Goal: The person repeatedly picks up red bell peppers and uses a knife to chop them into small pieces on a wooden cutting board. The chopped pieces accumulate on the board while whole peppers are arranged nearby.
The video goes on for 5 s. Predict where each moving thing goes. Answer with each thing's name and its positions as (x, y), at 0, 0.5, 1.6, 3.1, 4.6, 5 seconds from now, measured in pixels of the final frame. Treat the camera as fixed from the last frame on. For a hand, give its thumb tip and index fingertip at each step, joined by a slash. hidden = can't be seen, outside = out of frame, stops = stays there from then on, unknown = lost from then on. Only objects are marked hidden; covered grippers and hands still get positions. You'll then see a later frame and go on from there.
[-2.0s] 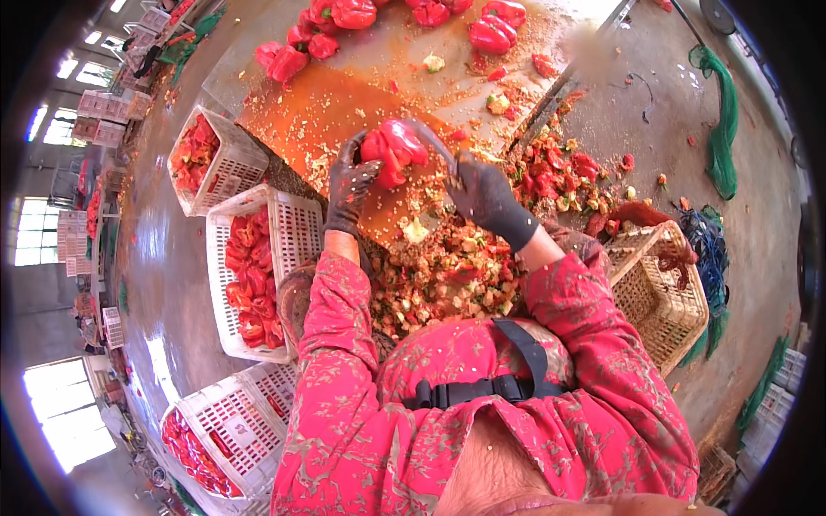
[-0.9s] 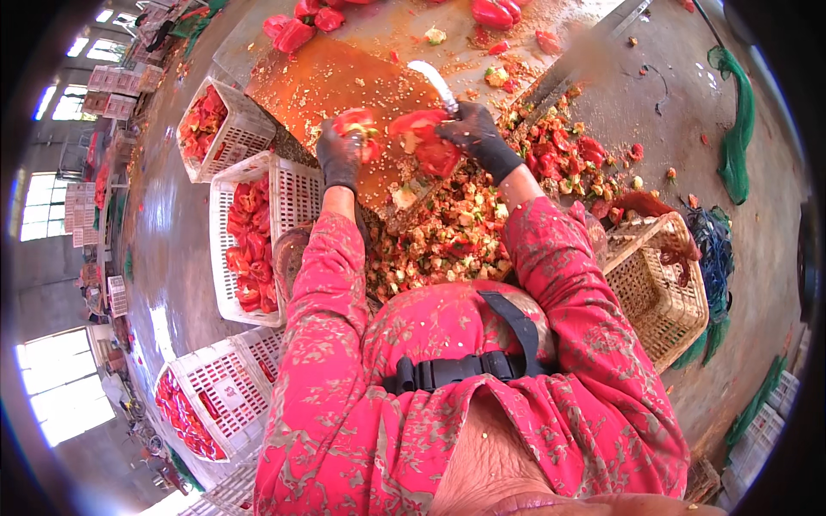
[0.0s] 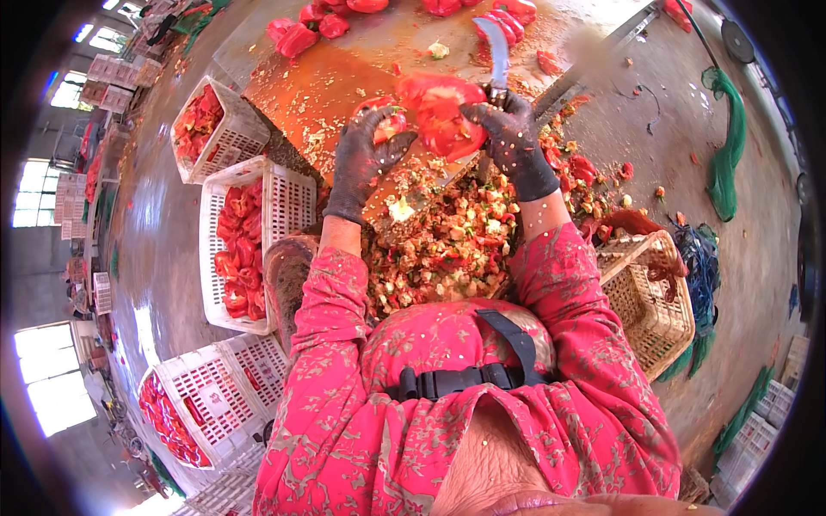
curved knife: (499, 72) (481, 74) (451, 88) (461, 83) (482, 88) (427, 126)
red bell pepper: (419, 116) (292, 149) (392, 122) (409, 128) hidden hidden
red bell pepper: (497, 28) (497, 28) (497, 28) (497, 28) (416, 112) (409, 123)
left hand: (417, 142)/(400, 115) (274, 165)/(270, 148) (370, 121)/(371, 101) (404, 137)/(402, 116) (390, 108)/(397, 106) (394, 110)/(392, 112)
right hand: (473, 106)/(472, 94) (452, 101)/(451, 91) (433, 108)/(428, 106) (431, 119)/(428, 98) (469, 127)/(479, 115) (439, 156)/(448, 146)

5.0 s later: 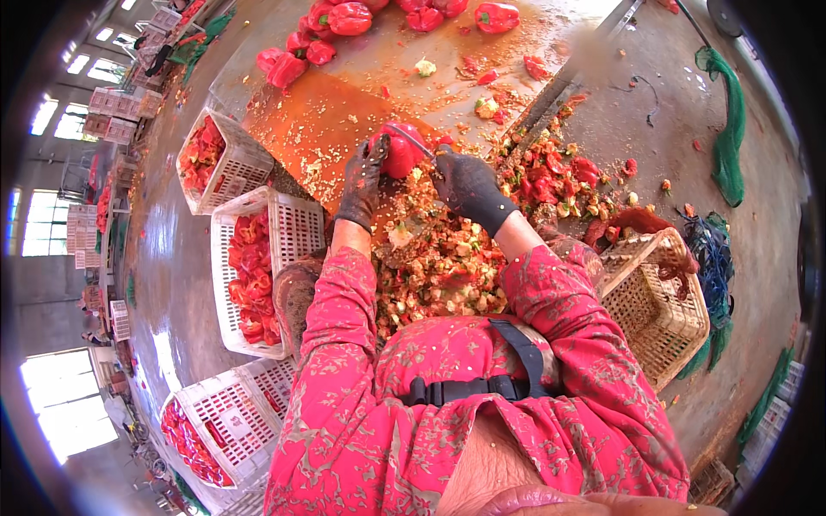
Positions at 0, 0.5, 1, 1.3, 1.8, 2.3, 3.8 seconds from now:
curved knife: (421, 148) (424, 154) (427, 160) (459, 112) (450, 116) (471, 98) (507, 85)
red bell pepper: (399, 150) (390, 140) (397, 132) (420, 145) (423, 160) (373, 168) (457, 120)
left hand: (385, 136)/(386, 136) (397, 133)/(362, 129) (377, 111)/(367, 122) (428, 149)/(405, 128) (413, 174)/(402, 147) (366, 159)/(354, 143) (418, 130)/(407, 127)
right hand: (435, 177)/(444, 166) (427, 179)/(428, 175) (443, 186)/(450, 183) (446, 153)/(460, 147) (446, 151)/(453, 145) (450, 132)/(457, 124) (478, 114)/(490, 110)

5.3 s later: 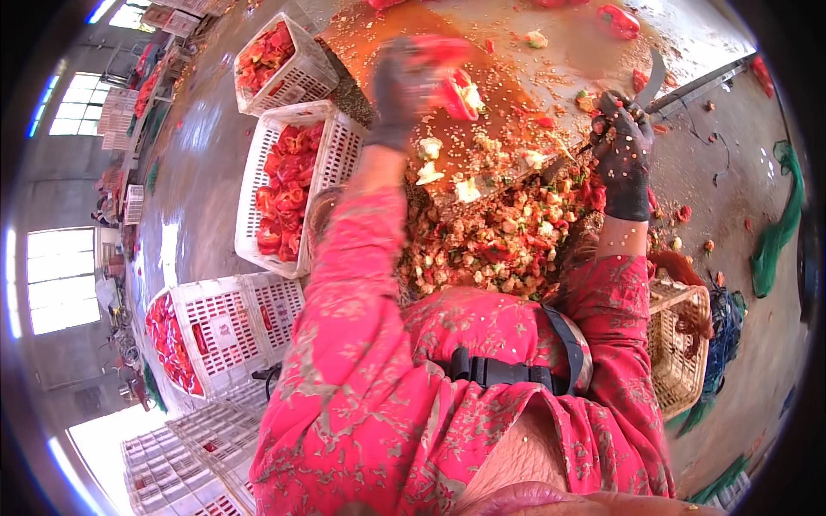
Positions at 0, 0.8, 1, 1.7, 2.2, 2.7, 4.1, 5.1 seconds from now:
curved knife: (649, 88) (554, 78) (540, 79) (536, 92) (550, 74) (542, 79) (597, 81) (573, 82)
red bell pepper: (445, 77) (463, 104) (482, 91) (502, 102) (465, 109) (502, 117) (527, 97) hidden
left hand: (422, 56)/(420, 51) (452, 94)/(445, 82) (476, 87)/(455, 71) (488, 102)/(479, 81) (448, 100)/(445, 93) (500, 127)/(475, 93) (526, 155)/(530, 150) (315, 89)/(328, 86)
right hand: (613, 101)/(608, 93) (527, 110)/(532, 101) (512, 112)/(523, 106) (519, 125)/(522, 129) (530, 107)/(531, 100) (520, 116)/(524, 109) (558, 102)/(562, 98) (542, 113)/(547, 112)

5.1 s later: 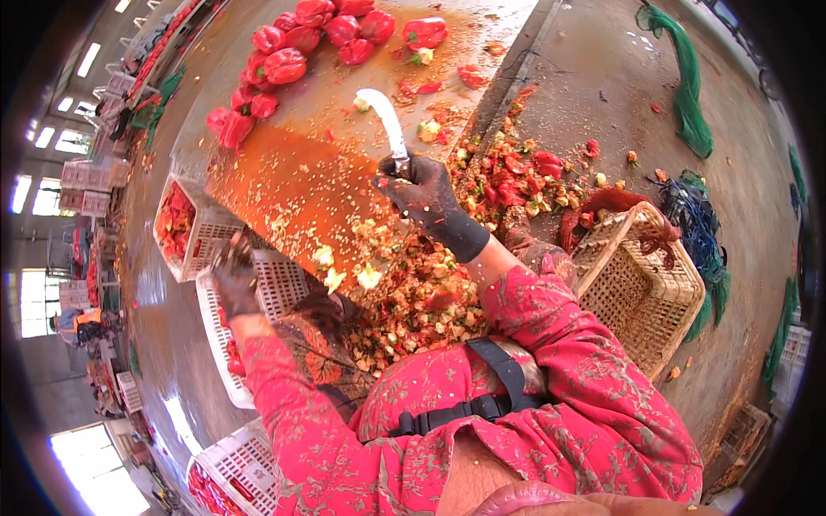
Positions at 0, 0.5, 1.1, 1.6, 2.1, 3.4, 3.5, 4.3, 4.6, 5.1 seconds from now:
curved knife: (395, 135) (493, 120) (418, 132) (367, 185) (372, 208) (341, 168) (335, 178) (386, 118) (367, 149) (344, 192)
red bell pepper: (425, 34) (428, 31) (349, 150) (349, 192) (337, 186) (321, 213) (322, 214) (345, 213) (347, 212) (321, 218)
left hand: (221, 245)/(230, 237) (434, 37)/(418, 20) (357, 150)/(334, 150) (364, 196)/(340, 199) (336, 187)/(328, 195) (298, 208)/(322, 192) (299, 209)/(325, 192) (316, 218)/(330, 200) (323, 227)/(331, 215) (309, 217)/(308, 209)
right hand: (383, 182)/(388, 177) (459, 145)/(459, 143) (406, 173)/(414, 170) (387, 213)/(392, 204) (392, 233)/(398, 223) (352, 213)/(346, 199) (350, 219)/(342, 205) (380, 165)/(389, 145) (387, 179)/(388, 164) (364, 226)/(356, 210)

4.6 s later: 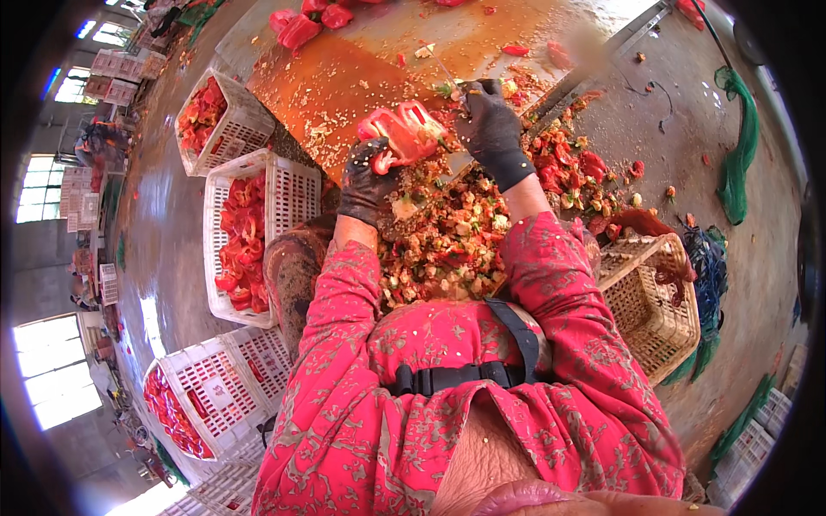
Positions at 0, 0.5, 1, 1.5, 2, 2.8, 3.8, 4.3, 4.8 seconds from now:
curved knife: (444, 82) (404, 116) (429, 87) (420, 83) (440, 93) (436, 73) (420, 81) (436, 71) (498, 54)
red bell pepper: (401, 135) (374, 133) (413, 119) (400, 125) (335, 137) (218, 240) hidden hidden hidden
red bell pepper: (298, 31) (298, 31) (298, 31) (298, 31) (298, 31) (298, 31) (307, 42) (372, 84) (393, 90)
left hand: (371, 144)/(381, 135) (362, 128)/(361, 120) (226, 178)/(242, 171) (378, 89)/(410, 94) (333, 108)/(340, 112) (200, 218)/(199, 215) (310, 37)/(292, 35) (374, 90)/(371, 90) (365, 80)/(382, 70)
right hand: (456, 116)/(462, 102) (414, 155)/(410, 138) (416, 132)/(414, 109) (413, 135)/(407, 122) (436, 131)/(441, 115) (430, 113)/(429, 109) (411, 112)/(418, 111) (417, 101)/(420, 99) (473, 97)/(472, 85)

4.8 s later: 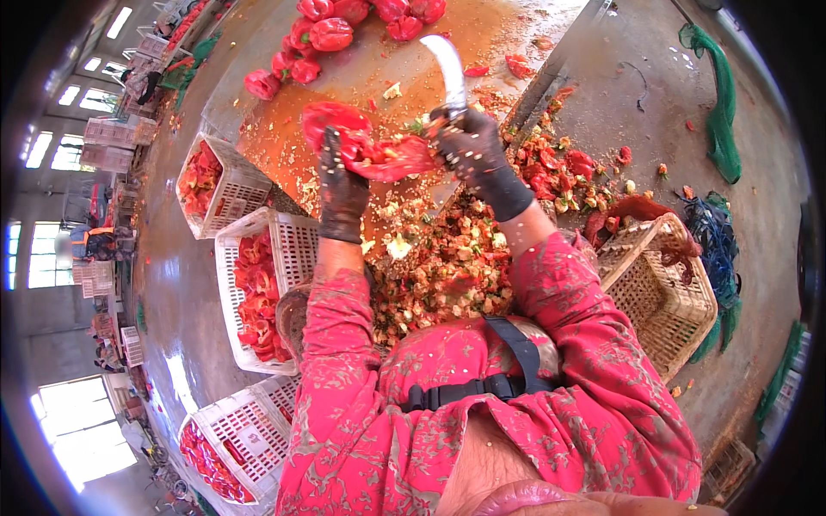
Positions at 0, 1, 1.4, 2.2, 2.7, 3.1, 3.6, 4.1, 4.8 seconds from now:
curved knife: (453, 85) (559, 80) (514, 74) (493, 75) (533, 69) (501, 74) (526, 78) (512, 80) (495, 85)
red bell pepper: (365, 142) (389, 105) (359, 151) (428, 126) (447, 142) (452, 151) (196, 68) (345, 90) (518, 80)
left hand: (338, 138)/(353, 124) (366, 103)/(375, 103) (332, 141)/(354, 111) (412, 159)/(392, 118) (420, 151)/(421, 131) (420, 150)/(419, 134) (183, 93)/(174, 97) (328, 104)/(326, 97) (432, 90)/(445, 80)
right hand: (438, 133)/(436, 121) (532, 100)/(522, 94) (491, 109)/(489, 95) (471, 123)/(477, 115) (493, 107)/(495, 98) (479, 117)/(476, 99) (500, 100)/(494, 95) (486, 105)/(483, 100) (474, 118)/(482, 99)

